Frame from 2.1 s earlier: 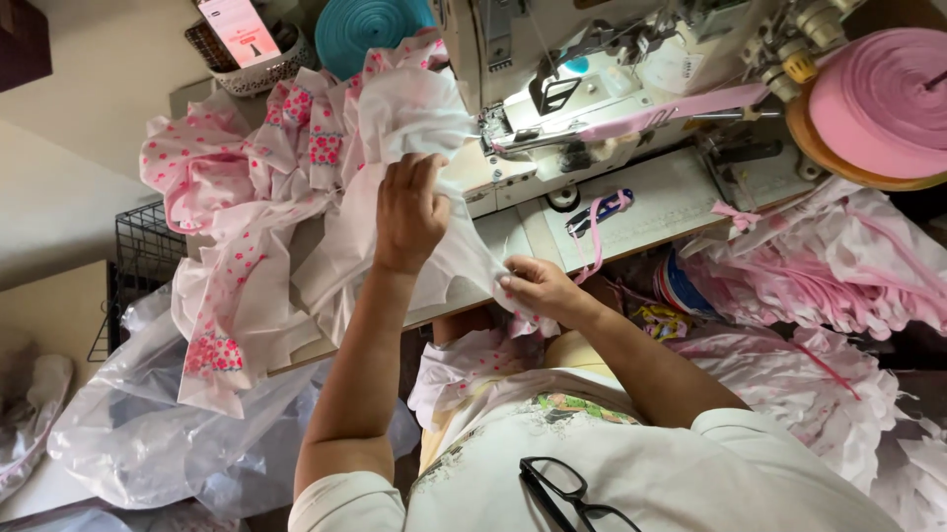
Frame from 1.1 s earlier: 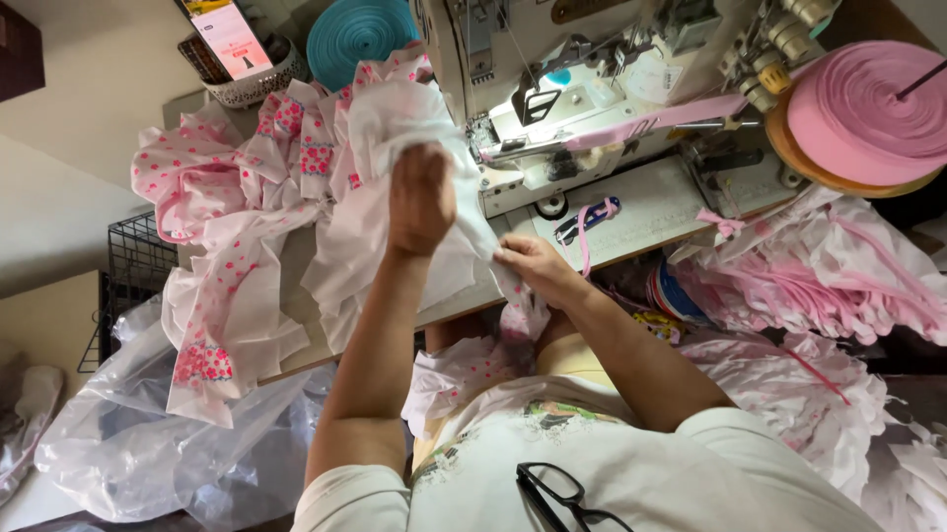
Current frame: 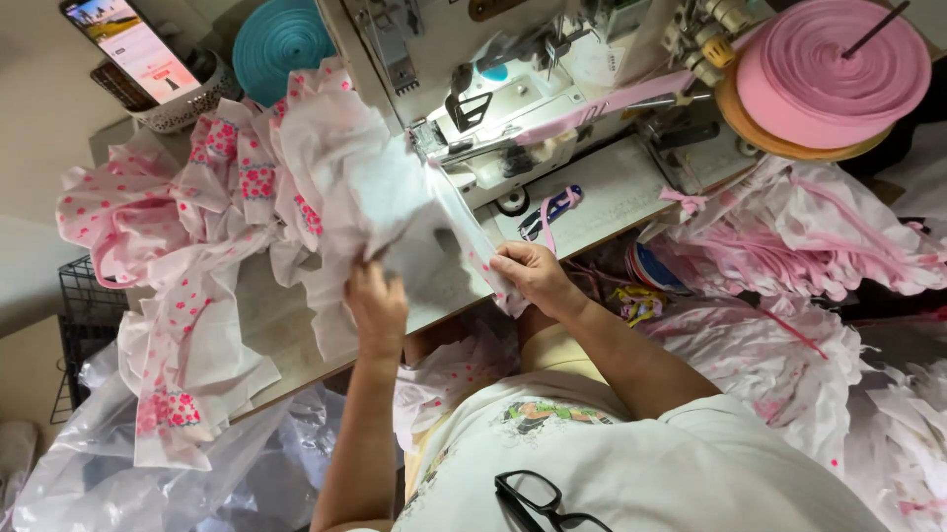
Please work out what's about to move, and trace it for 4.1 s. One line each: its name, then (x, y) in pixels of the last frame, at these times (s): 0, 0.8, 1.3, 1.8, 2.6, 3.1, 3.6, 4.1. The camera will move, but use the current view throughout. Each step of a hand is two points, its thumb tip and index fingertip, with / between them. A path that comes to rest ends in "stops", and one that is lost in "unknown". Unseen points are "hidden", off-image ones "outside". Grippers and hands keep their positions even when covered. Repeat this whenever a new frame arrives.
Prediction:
white garment with pink flower print: (388, 199) (410, 196) (423, 205) (410, 210) (391, 204) (359, 171) (329, 148) (337, 210)
left hand: (391, 272)/(386, 253) (450, 306)/(460, 302) (474, 300)/(474, 279) (446, 318)/(457, 300) (384, 249)/(388, 218) (404, 192)/(401, 168) (388, 148)/(380, 118) (352, 201)/(357, 182)
right hand: (489, 261)/(489, 274) (465, 250)/(461, 241) (574, 219)/(562, 193) (593, 227)/(574, 217) (480, 237)/(478, 248) (465, 231)/(461, 214) (433, 192)/(423, 184) (458, 219)/(443, 206)

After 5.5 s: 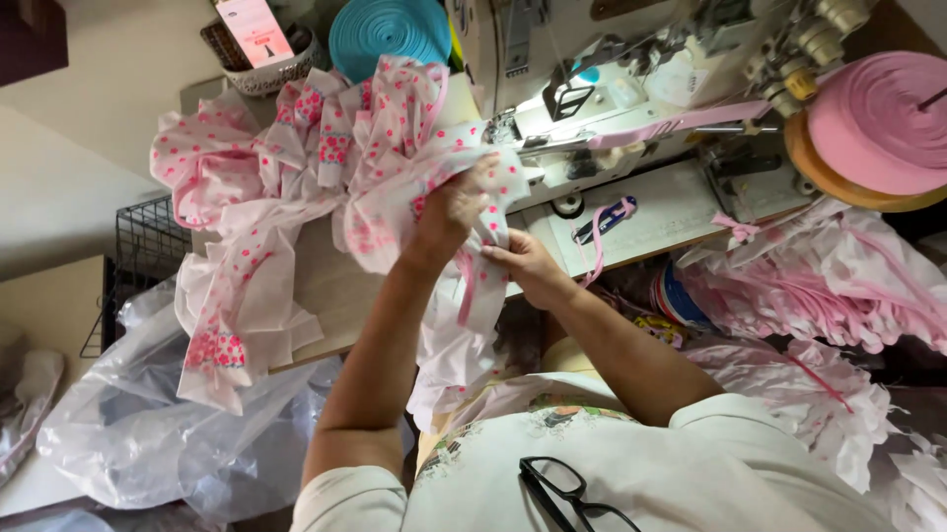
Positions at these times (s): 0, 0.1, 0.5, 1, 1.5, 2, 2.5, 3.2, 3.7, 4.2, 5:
white garment with pink flower print: (429, 214) (436, 210) (453, 202) (463, 194) (462, 187) (469, 181) (462, 193) (463, 187) (460, 185) (418, 158) (372, 127)
left hand: (490, 200)/(500, 156) (489, 195)/(502, 165) (505, 167)/(479, 128) (497, 218)/(488, 178) (500, 220)/(486, 186) (517, 288)/(524, 253) (477, 300)/(493, 282) (469, 276)/(473, 274) (448, 266)/(453, 258) (410, 150)/(415, 126) (327, 310)/(312, 282)
right hand: (480, 249)/(482, 247) (501, 247)/(505, 249) (555, 215)/(560, 216) (543, 228)/(546, 237) (527, 193)/(530, 202) (529, 201)/(526, 203) (528, 261)/(530, 266) (522, 221)/(524, 214) (533, 224)/(530, 197) (517, 175)/(509, 167) (372, 207)/(367, 180)

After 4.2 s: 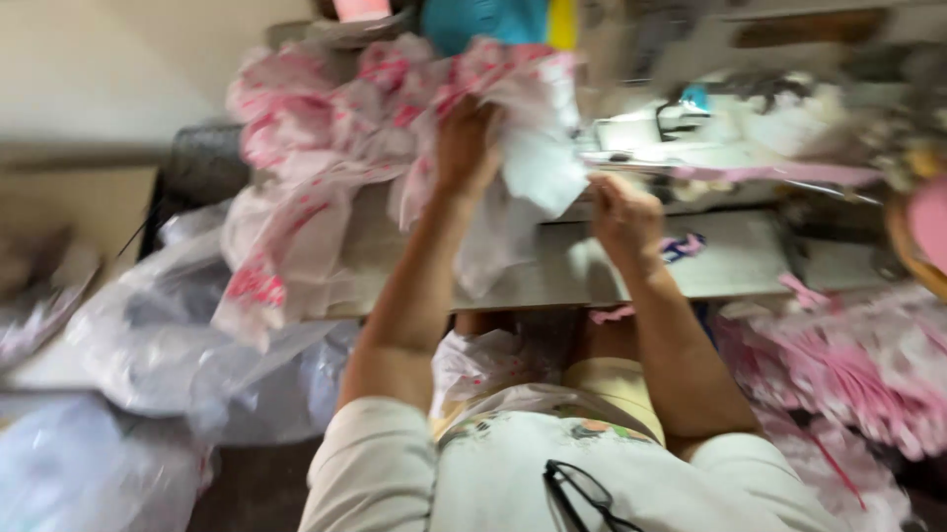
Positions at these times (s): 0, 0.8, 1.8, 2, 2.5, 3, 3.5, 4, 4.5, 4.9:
white garment with pink flower print: (511, 148) (470, 106) (487, 114) stops
white garment with pink flower print: (289, 244) (301, 229) (341, 221) (325, 236) (460, 274) (490, 274) (500, 266) (502, 270) (516, 247) (527, 203)
left hand: (494, 136)/(506, 114) (372, 274)/(365, 243) (276, 152)/(252, 145) (243, 206)/(215, 185) (438, 139)/(433, 127) (565, 205)/(574, 177) (552, 234)/(562, 215) (579, 197)/(587, 162) (527, 260)/(539, 232) (519, 160)/(521, 144)
right hand: (597, 187)/(591, 177) (439, 183)/(441, 155) (381, 206)/(397, 158) (358, 181)/(365, 112) (539, 302)/(513, 261) (588, 276)/(589, 284) (590, 260)/(589, 267) (602, 262)/(601, 270) (598, 244)/(598, 251) (594, 249)/(590, 260)

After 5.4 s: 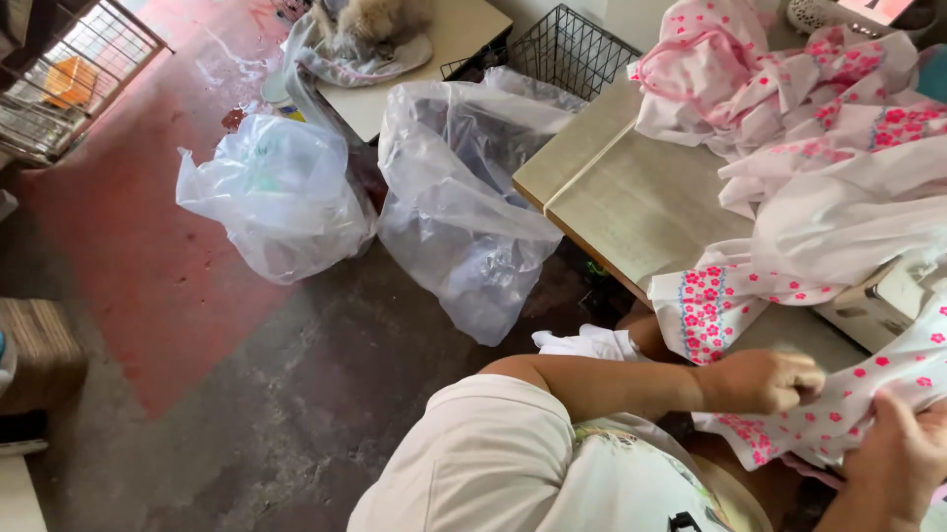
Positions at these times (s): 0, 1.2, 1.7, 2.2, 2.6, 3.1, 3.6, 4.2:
white garment with pink flower print: (829, 310) (820, 266) (840, 261) (854, 240) (877, 189) (835, 178) (825, 305) (757, 215)
left hand: (798, 399)/(806, 400) (825, 268)/(841, 258) (892, 337)/(944, 322) (864, 297)/(890, 255) (871, 198)/(886, 191) (835, 160)/(841, 128) (719, 416)/(710, 390) (673, 231)/(691, 235)
right hand: (881, 393)/(894, 390) (876, 342)/(858, 352) (876, 358)/(868, 359) (852, 372)/(888, 348) (886, 308)/(911, 288) (885, 340)/(873, 307) outside (714, 312)/(746, 296)

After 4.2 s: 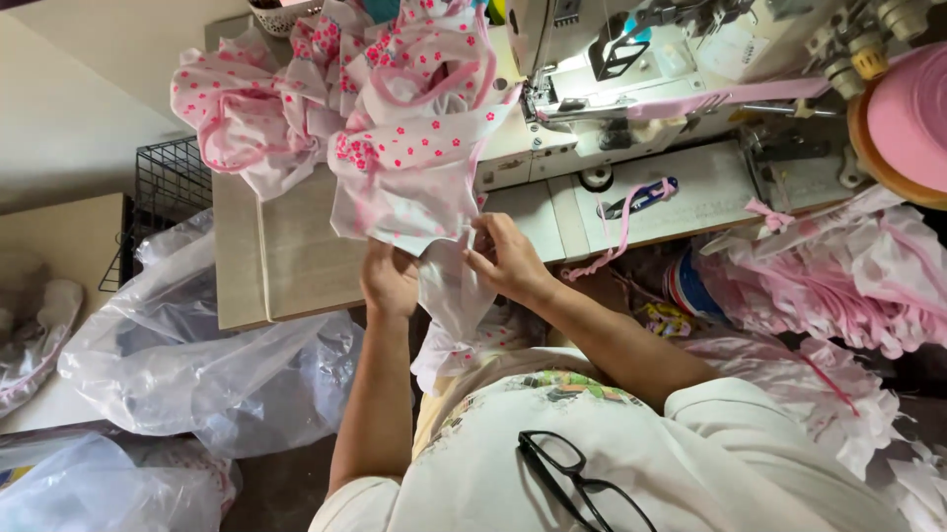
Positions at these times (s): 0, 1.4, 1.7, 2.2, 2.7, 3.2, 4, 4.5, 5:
white garment with pink flower print: (422, 170) (478, 179) (483, 177) (473, 182) (474, 173) (466, 155) (460, 143) (455, 136) (443, 136)
white fabric piece with floral border: hidden hidden hidden hidden hidden hidden (542, 269) (542, 269) (528, 249)
left hand: (382, 229)/(401, 217) (536, 162)/(549, 140) (548, 149)/(536, 114) (540, 160)/(535, 128) (533, 216)/(539, 202) (500, 122)/(504, 94) (468, 249)/(476, 230) (447, 197)/(458, 190) (546, 276)/(562, 260)
right hand: (465, 252)/(473, 223) (591, 197)/(591, 205) (594, 199)/(596, 206) (601, 207)/(601, 216) (590, 211)/(594, 216) (545, 195)/(549, 205) (576, 182)/(563, 159) (614, 203)/(602, 197) (627, 194)/(608, 185)

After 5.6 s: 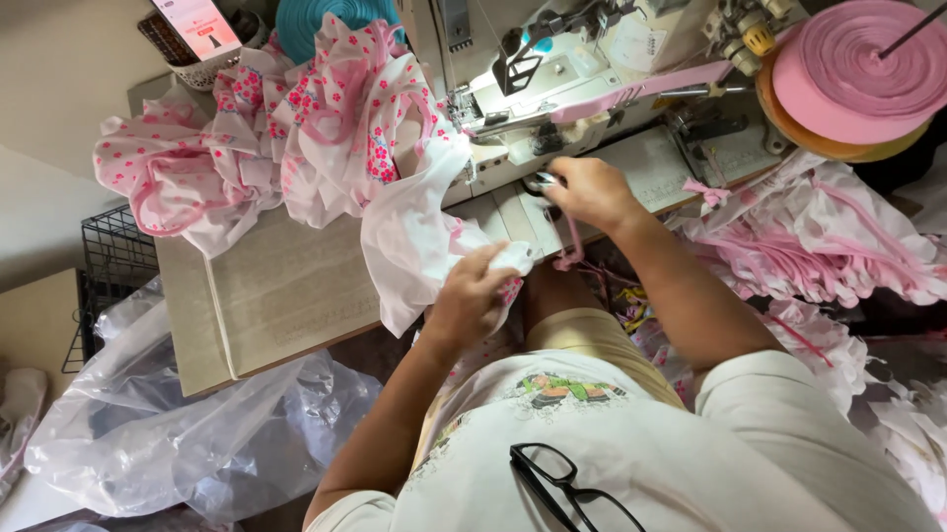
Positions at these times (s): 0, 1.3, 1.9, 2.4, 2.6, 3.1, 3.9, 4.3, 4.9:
white garment with pink flower print: (377, 163) (403, 164) (405, 166) (415, 178) (415, 177) (408, 167) (354, 136) (347, 129) (345, 137)
white fabric piece with floral border: (481, 263) (403, 268) (363, 259) (343, 272) (343, 272) (343, 272) (342, 265) (333, 303) (332, 307)
blue thread snips with pink ribbon: (550, 182) (591, 196) stops
left hand: (501, 293)/(516, 274) (478, 264)/(450, 217) (358, 235)/(353, 241) (449, 275)/(446, 267) (446, 274)/(448, 260) (428, 252)/(442, 239) (386, 300)/(385, 275) (319, 342)/(323, 309) (265, 325)/(270, 301)
right hand: (546, 191)/(550, 179) (504, 245)/(491, 226) (518, 284)/(528, 279) (515, 196)/(495, 187) (501, 224)/(484, 187) (513, 205)/(499, 185) (381, 200)/(382, 205) (330, 181)/(304, 154) (379, 222)/(367, 211)

